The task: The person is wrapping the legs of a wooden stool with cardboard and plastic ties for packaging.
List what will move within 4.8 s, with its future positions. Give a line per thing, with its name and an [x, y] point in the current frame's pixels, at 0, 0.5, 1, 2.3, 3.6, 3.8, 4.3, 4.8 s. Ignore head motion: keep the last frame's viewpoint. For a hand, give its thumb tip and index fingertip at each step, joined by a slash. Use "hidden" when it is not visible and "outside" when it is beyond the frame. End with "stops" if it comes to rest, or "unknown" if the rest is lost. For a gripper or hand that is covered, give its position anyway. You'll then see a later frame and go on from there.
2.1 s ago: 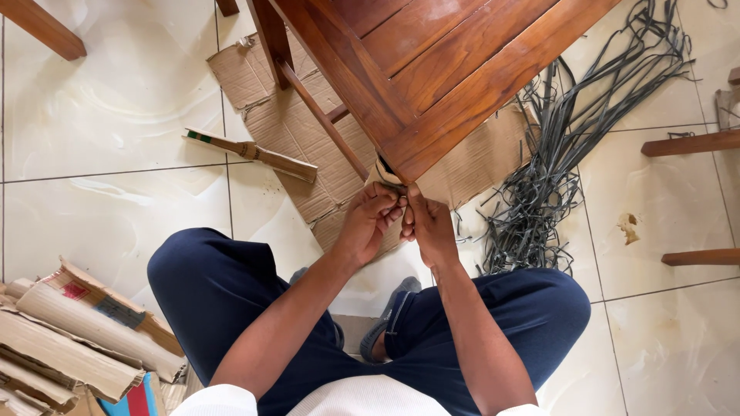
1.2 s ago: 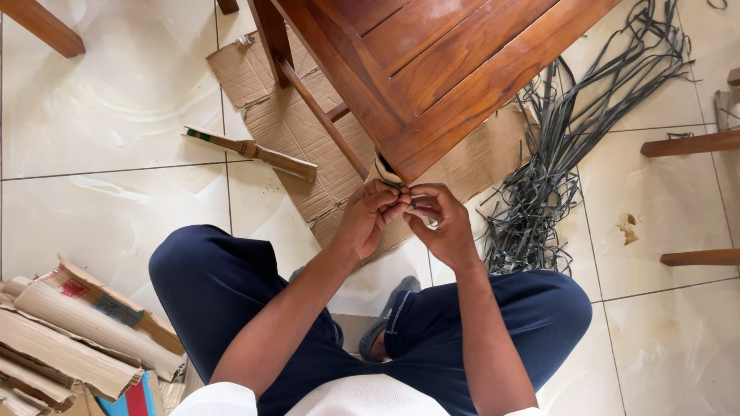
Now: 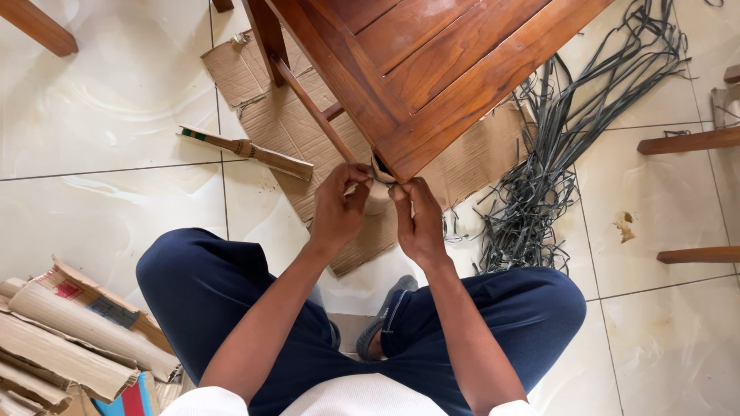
left hand: [368, 182]/[365, 179] [370, 189]/[372, 184] [365, 185]/[366, 182] [376, 210]/[378, 207] [378, 196]/[384, 185] stops
right hand: [399, 191]/[398, 193] [419, 188]/[410, 193] [405, 198]/[412, 191] [397, 198]/[395, 188] [389, 198]/[392, 190] stops

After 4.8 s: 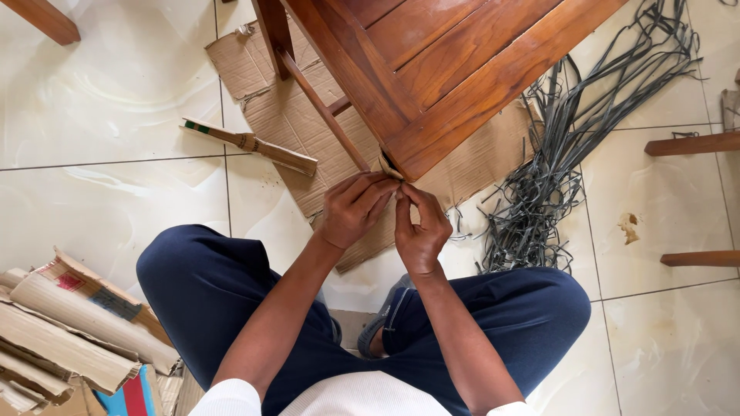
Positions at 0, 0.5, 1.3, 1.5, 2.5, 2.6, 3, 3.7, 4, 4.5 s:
right hand: [402, 193]/[406, 185] [397, 195]/[402, 186] [397, 193]/[400, 185] [397, 193]/[399, 186] [399, 202]/[403, 198] stops

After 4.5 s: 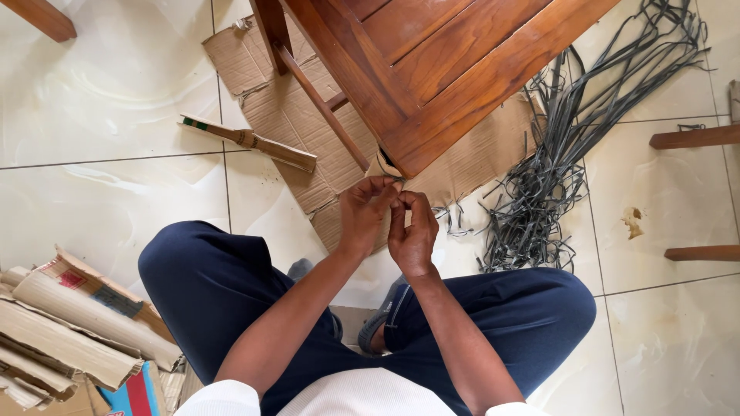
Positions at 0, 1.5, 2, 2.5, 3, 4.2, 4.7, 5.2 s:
dark gray plastic tie: hidden hidden [458, 220] [422, 221] [415, 211] [419, 178] [407, 192] [386, 207]
left hand: [397, 186]/[397, 186] [389, 252]/[383, 247] [386, 256]/[379, 251] [415, 230]/[429, 210] [391, 199]/[390, 208] [365, 165]/[367, 159] [371, 184]/[372, 186] [380, 202]/[378, 198]
right hand: [396, 200]/[398, 199] [431, 234]/[437, 235] [454, 241]/[455, 232] [421, 228]/[423, 226] [427, 210]/[425, 215] [416, 154]/[417, 152] [413, 186]/[409, 192] [395, 203]/[390, 203]

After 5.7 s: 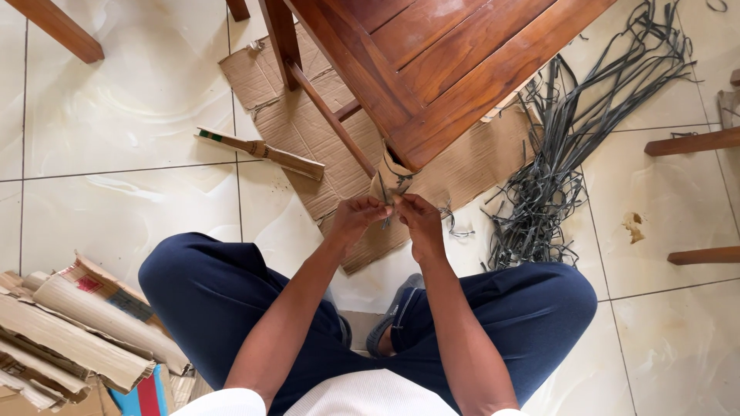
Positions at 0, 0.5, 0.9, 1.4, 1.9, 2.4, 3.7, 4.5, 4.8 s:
left hand: [390, 210]/[387, 212] [391, 210]/[387, 209] [385, 216]/[387, 212] [382, 209]/[380, 206] [373, 195]/[375, 204] [381, 202]/[381, 200] [371, 197]/[364, 195] [365, 201]/[377, 193] [365, 211]/[383, 197]
right hand: [396, 199]/[394, 199] [395, 198]/[393, 197] [385, 202]/[388, 199] [390, 208]/[391, 195] [390, 208]/[389, 202] [390, 205]/[396, 202] [405, 197]/[411, 198] [401, 208]/[402, 199] [403, 210]/[399, 203]

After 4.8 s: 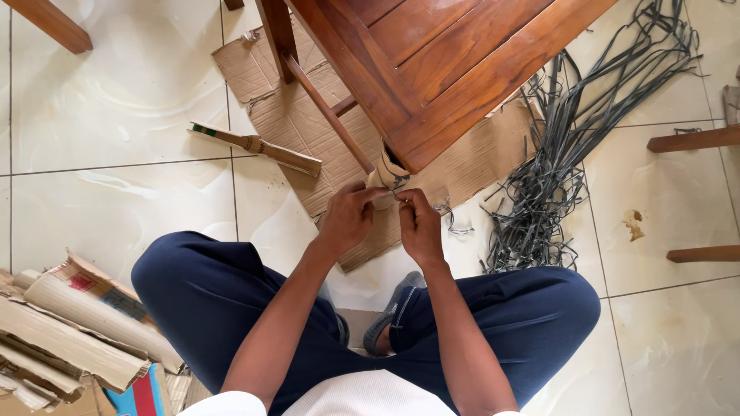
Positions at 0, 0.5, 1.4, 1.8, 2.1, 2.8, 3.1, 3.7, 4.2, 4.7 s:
left hand: [366, 205]/[384, 191] [375, 208]/[380, 205] [383, 193]/[383, 191] [383, 194]/[383, 191] [383, 196]/[384, 192] [380, 198]/[381, 186] [380, 196]/[381, 187] [374, 193]/[377, 184] [381, 197]/[381, 194] [386, 193]/[388, 196]
right hand: [404, 204]/[400, 197] [390, 203]/[389, 190] [390, 200]/[391, 192] [393, 197]/[397, 195] [392, 196]/[396, 194] [390, 200]/[392, 195] [389, 201]/[391, 195] [395, 201]/[400, 199] [391, 207]/[394, 208] [386, 211]/[389, 213]

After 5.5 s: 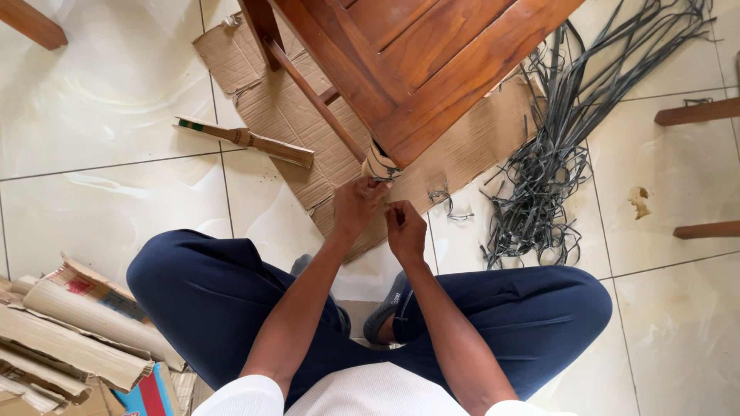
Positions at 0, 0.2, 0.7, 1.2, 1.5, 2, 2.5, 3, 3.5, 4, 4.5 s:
dark gray plastic tie: hidden hidden hidden [485, 223] [488, 215] [398, 205] [393, 218] [388, 202] [435, 165] [412, 183] [401, 173]
left hand: [390, 184]/[379, 187] [389, 189]/[383, 192] [392, 247]/[389, 247] [394, 245]/[390, 243] [393, 242]/[389, 241] [397, 208]/[396, 210] [383, 199]/[380, 208] [381, 195]/[380, 202] [347, 156]/[345, 154] [364, 148]/[367, 138] [354, 166]/[355, 169]
right hand: [386, 206]/[390, 210] [395, 208]/[399, 211] [447, 202]/[451, 203] [469, 223]/[477, 218] [471, 219]/[478, 214] [401, 219]/[403, 217] [401, 232]/[406, 234] [397, 211]/[396, 219] [439, 170]/[437, 176] [404, 155]/[409, 134] [405, 165]/[406, 170]

